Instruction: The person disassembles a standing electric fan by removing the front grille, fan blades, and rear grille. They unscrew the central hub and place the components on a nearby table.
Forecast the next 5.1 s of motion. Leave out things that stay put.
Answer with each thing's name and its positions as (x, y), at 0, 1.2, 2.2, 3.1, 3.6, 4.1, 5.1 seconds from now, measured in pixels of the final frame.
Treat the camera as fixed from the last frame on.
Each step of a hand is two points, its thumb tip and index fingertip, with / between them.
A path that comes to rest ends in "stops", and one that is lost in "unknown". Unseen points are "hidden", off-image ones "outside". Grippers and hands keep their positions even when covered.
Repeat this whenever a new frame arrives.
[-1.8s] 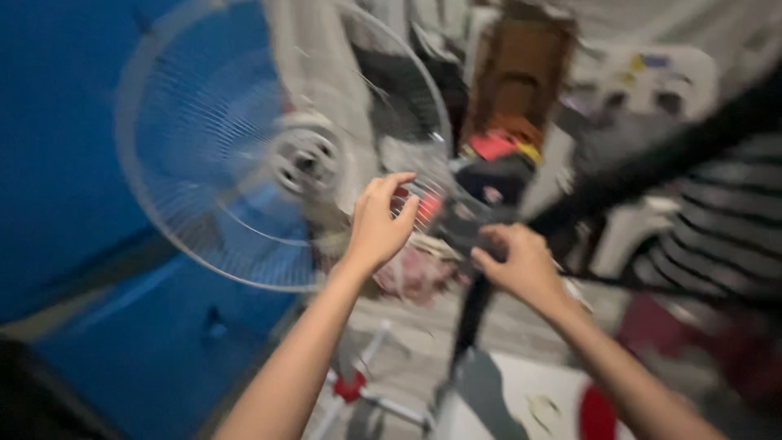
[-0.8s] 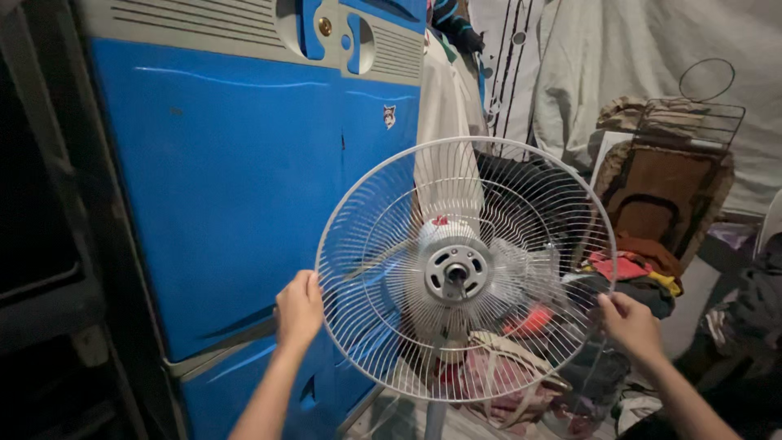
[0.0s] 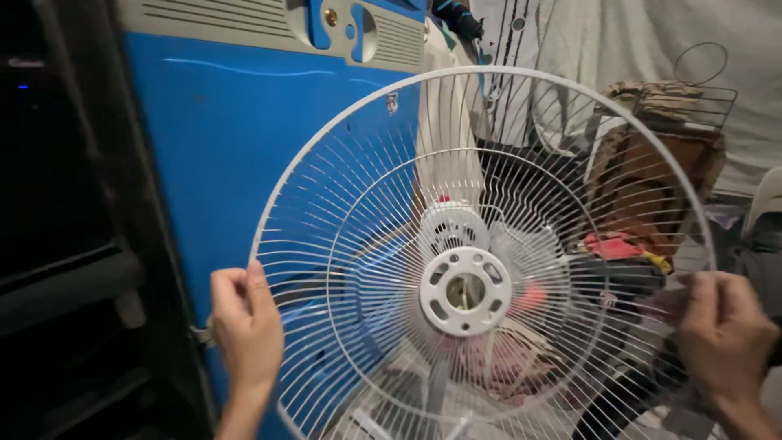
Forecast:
white wire rear fan grille: (467, 288) (408, 405) (337, 329) (435, 179) (421, 334) (356, 427) outside
left hand: (254, 265)/(253, 285) (269, 417)/(276, 383) (135, 349)/(162, 358) (164, 160)/(196, 182) (234, 367)/(269, 362) outside outside
right hand: (706, 280)/(695, 290) (540, 372)/(535, 370) (488, 289)/(485, 316) (679, 143)/(648, 177) (583, 306)/(574, 327) (490, 394)/(484, 399) outside/(463, 430)

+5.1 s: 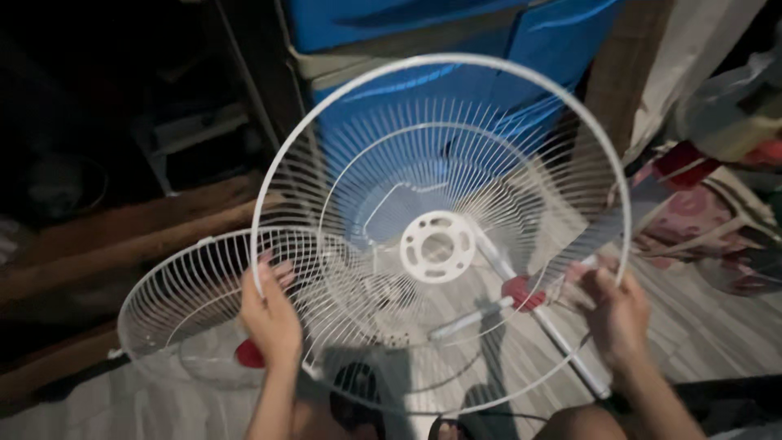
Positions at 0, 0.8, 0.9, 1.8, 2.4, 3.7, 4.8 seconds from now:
white wire rear fan grille: (437, 243) (462, 184) (465, 162) outside outside outside outside
left hand: (262, 266)/(269, 251) (226, 206)/(210, 188) (220, 192)/(178, 165) outside outside outside outside
right hand: (604, 269)/(598, 255) (667, 221)/(664, 208) (704, 198)/(690, 190) outside outside outside outside

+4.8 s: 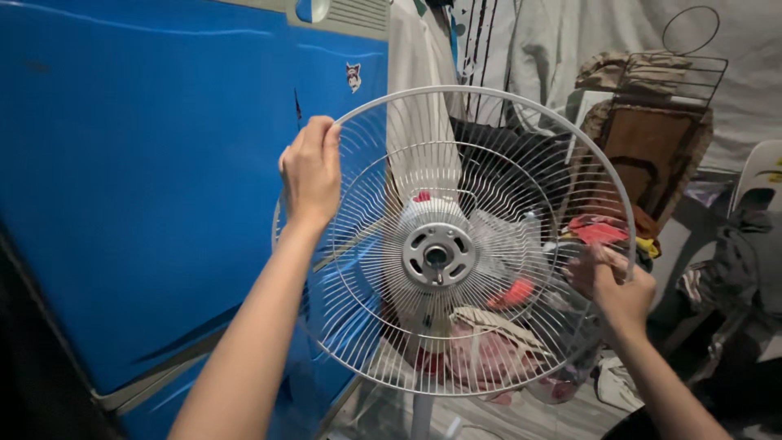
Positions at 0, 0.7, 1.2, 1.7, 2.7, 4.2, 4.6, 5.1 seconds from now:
left hand: (332, 125)/(333, 131) (331, 127)/(331, 131) (357, 119)/(357, 119) (301, 190)/(302, 185) (299, 191)/(287, 182) (294, 216)/(288, 207) (294, 208)/(288, 191) (298, 195)/(287, 182)
right hand: (599, 248)/(588, 249) (593, 243)/(586, 240) (595, 256)/(592, 258) (584, 254)/(586, 257) (572, 259)/(572, 275) (571, 240)/(574, 251) (569, 235)/(572, 244) (559, 249)/(559, 261)

